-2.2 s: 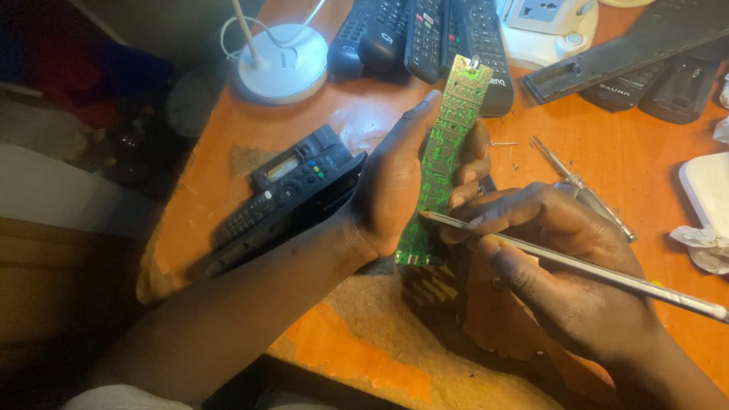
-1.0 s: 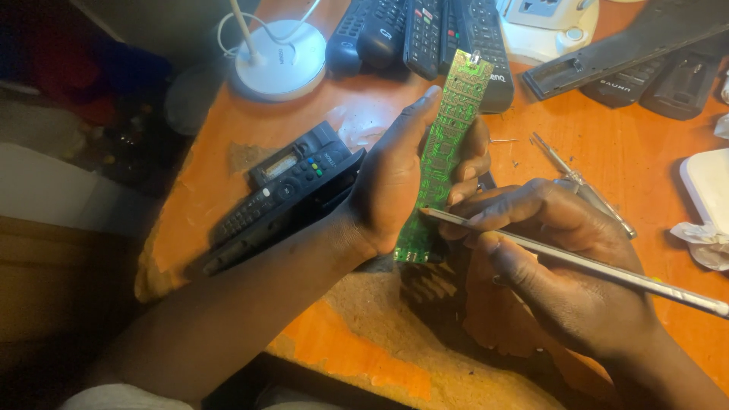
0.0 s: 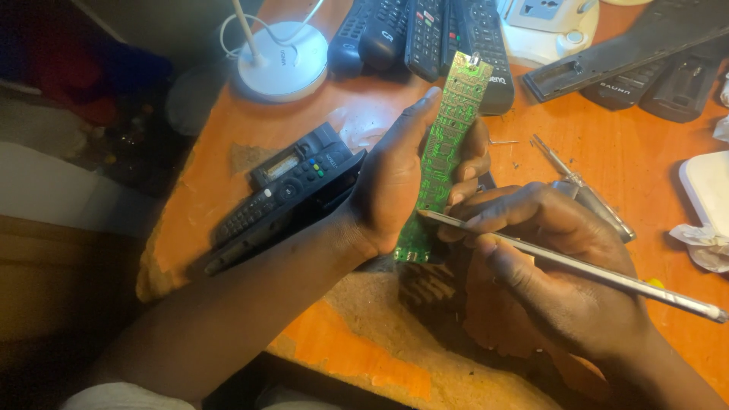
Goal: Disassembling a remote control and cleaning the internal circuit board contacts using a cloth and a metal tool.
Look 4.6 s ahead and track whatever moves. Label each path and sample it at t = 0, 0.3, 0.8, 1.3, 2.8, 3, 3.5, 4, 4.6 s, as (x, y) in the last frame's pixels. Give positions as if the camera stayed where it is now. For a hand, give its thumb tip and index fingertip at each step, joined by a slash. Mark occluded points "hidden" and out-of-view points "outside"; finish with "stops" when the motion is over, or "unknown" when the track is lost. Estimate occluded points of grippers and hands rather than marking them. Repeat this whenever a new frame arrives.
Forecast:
silver pencil: (571, 264) (573, 269) (573, 265) (570, 272) (556, 275) (557, 282) (555, 282) (557, 289) (544, 293)
right hand: (485, 244)/(475, 240) (485, 247)/(473, 245) (485, 247)/(471, 242) (486, 251)/(470, 248) (477, 256)/(464, 248) (477, 262)/(463, 260) (474, 263)/(450, 254) (470, 270)/(448, 260) (468, 272)/(447, 259)

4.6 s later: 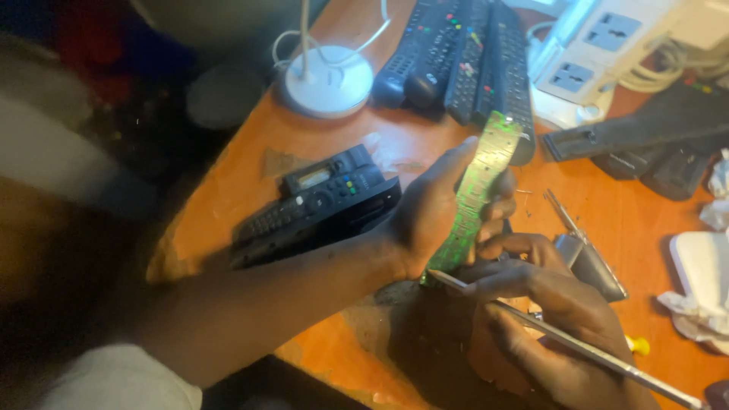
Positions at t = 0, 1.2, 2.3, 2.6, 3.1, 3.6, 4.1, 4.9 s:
silver pencil: (565, 338) (536, 314) (588, 311) (581, 308) (579, 313) (577, 317) (576, 322) (575, 325)
right hand: (496, 308)/(474, 292) (497, 295)/(501, 269) (518, 285)/(512, 277) (514, 288)/(509, 281) (504, 287)/(497, 293) (502, 290)/(490, 294) (500, 296)/(485, 299) (503, 297)/(486, 299)

